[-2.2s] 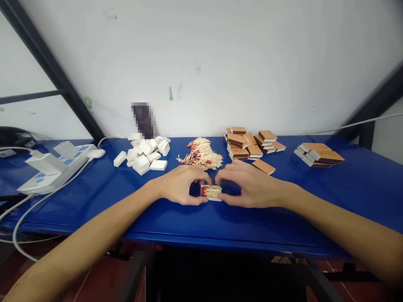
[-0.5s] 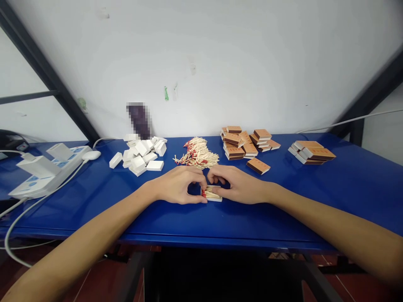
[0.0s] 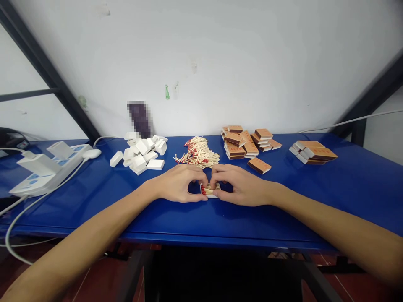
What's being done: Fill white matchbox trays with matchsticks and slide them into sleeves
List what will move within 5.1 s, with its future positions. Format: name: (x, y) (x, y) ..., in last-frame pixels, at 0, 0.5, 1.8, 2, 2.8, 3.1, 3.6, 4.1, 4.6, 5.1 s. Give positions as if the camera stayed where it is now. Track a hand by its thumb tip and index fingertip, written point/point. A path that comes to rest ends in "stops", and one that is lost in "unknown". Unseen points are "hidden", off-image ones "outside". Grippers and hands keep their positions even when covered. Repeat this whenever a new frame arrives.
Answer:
small bunch of red-tipped matchsticks: hidden hidden hidden hidden hidden hidden hidden (199, 170) (203, 178) (204, 177)
left hand: (207, 200)/(205, 190) (207, 201)/(205, 190) (211, 206)/(203, 190) (209, 202)/(201, 188) (193, 166)/(196, 161) (188, 165)/(193, 162) (188, 168)/(189, 167) (190, 170)/(191, 171) (186, 173)/(191, 174) (188, 170)/(193, 171)
right hand: (214, 192)/(215, 193) (214, 191)/(213, 191) (209, 193)/(210, 188) (209, 186)/(211, 186) (214, 175)/(210, 172) (209, 171)/(205, 166) (203, 168)/(205, 168) (205, 170)/(204, 172) (209, 177)/(209, 179) (207, 177)/(206, 178)

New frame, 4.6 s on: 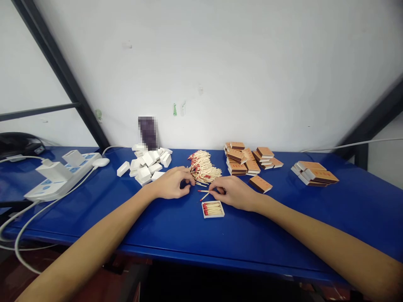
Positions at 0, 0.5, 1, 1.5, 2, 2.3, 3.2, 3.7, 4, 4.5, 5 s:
pair of red-tipped matchsticks: hidden hidden hidden hidden hidden hidden hidden hidden (182, 173) (181, 179) (179, 181)
left hand: (189, 187)/(194, 188) (191, 184)/(196, 185) (197, 190)/(201, 191) (190, 193)/(197, 191) (196, 191)/(200, 194) (193, 186)/(198, 188) (188, 181)/(189, 181) (180, 172)/(185, 169) (174, 173)/(185, 169) (175, 177)/(180, 181) (171, 181)/(176, 183)
right hand: (211, 192)/(211, 195) (210, 192)/(209, 193) (209, 193)/(209, 195) (215, 191)/(211, 192) (214, 190)/(209, 192) (213, 192)/(210, 195) (212, 196)/(209, 192) (223, 183)/(224, 184) (220, 183)/(220, 185) (217, 187)/(215, 189) (216, 189)/(215, 192)

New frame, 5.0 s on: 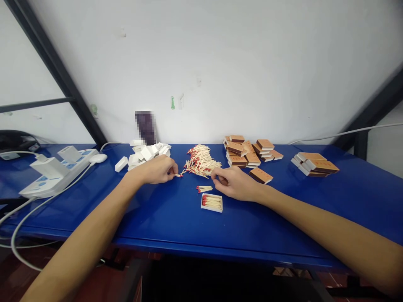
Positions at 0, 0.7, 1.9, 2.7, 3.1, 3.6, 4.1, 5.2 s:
pair of red-tipped matchsticks: (178, 175) (189, 180) (193, 186) (196, 182) (198, 186) (205, 184) stops
left hand: (170, 175)/(175, 178) (187, 177)/(192, 182) (194, 182)/(196, 185) (192, 185)/(199, 183) (193, 183)/(200, 182) (201, 185)/(205, 184) (185, 172)/(181, 172) (182, 181)/(180, 183)
right hand: (216, 182)/(215, 184) (215, 183)/(213, 185) (205, 188)/(195, 188) (208, 182)/(197, 180) (209, 182)/(198, 181) (210, 189)/(210, 185) (209, 191)/(206, 187) (208, 194)/(207, 188)

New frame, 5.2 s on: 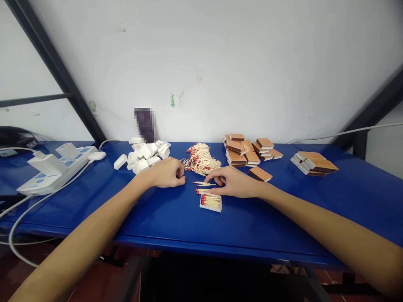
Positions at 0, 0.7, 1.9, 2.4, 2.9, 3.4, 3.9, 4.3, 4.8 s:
small bunch of red-tipped matchsticks: (203, 191) (204, 190) (198, 185) (202, 182) (204, 183) (202, 183) (203, 184) stops
red-tipped matchstick: (184, 172) (183, 175) (195, 180) hidden hidden hidden hidden hidden hidden
left hand: (181, 179)/(179, 181) (181, 176)/(183, 177) (189, 174)/(189, 177) (195, 187)/(200, 185) (197, 185)/(199, 181) (194, 185)/(196, 181) (201, 188)/(199, 183) (201, 185)/(199, 185) (203, 186)/(202, 186)
right hand: (207, 192)/(206, 186) (206, 193)/(205, 189) (200, 186)/(199, 187) (203, 184)/(201, 182) (212, 180)/(207, 182) (212, 180)/(212, 182) (214, 181)/(208, 182) (208, 183)/(204, 184) (207, 184)/(206, 186)

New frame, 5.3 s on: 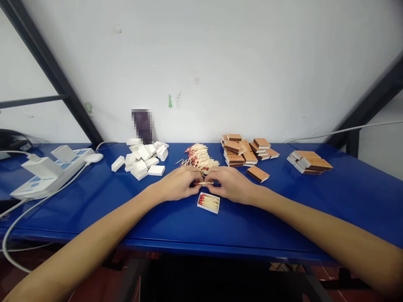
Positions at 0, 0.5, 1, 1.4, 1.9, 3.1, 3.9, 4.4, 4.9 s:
small bunch of red-tipped matchsticks: (206, 183) (212, 195) (208, 199) (208, 199) (212, 199) hidden hidden hidden hidden
left hand: (200, 186)/(200, 187) (199, 185)/(201, 188) (197, 188)/(199, 190) (196, 187)/(198, 189) (195, 187)/(194, 187) stops
right hand: (207, 184)/(207, 186) (218, 195)/(218, 199) (213, 200)/(212, 206) (212, 200)/(209, 204) (218, 201)/(218, 205) (207, 208)/(208, 206) (212, 195)/(208, 195) (213, 192)/(213, 195) (211, 192)/(212, 195)

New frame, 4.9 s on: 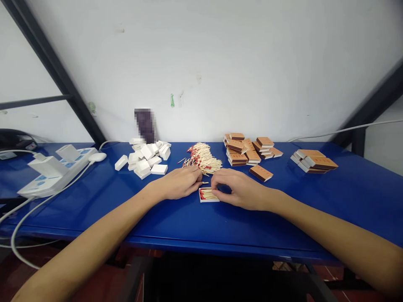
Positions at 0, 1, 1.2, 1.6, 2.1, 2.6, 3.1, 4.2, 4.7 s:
white matchbox tray with matches: (209, 195) (209, 195) (210, 194) (210, 193) (211, 193) (209, 192) (209, 191) (206, 185) (206, 185)
red-tipped matchstick: hidden hidden hidden hidden hidden (199, 208) (206, 210) (197, 194) (199, 167)
left hand: (201, 183)/(197, 185) (201, 179)/(196, 182) (201, 178)/(196, 181) (209, 184)/(204, 187) (209, 184)/(204, 187) (207, 195)/(201, 190) (214, 226)/(193, 210) (190, 197)/(192, 198) (197, 175)/(205, 171)
right hand: (213, 190)/(215, 194) (208, 194)/(203, 194) (208, 192)/(205, 195) (225, 163)/(227, 173) (219, 190)/(218, 188) (220, 194)/(227, 196) (215, 209)/(210, 183) (209, 195)/(206, 185) (208, 196)/(202, 179)

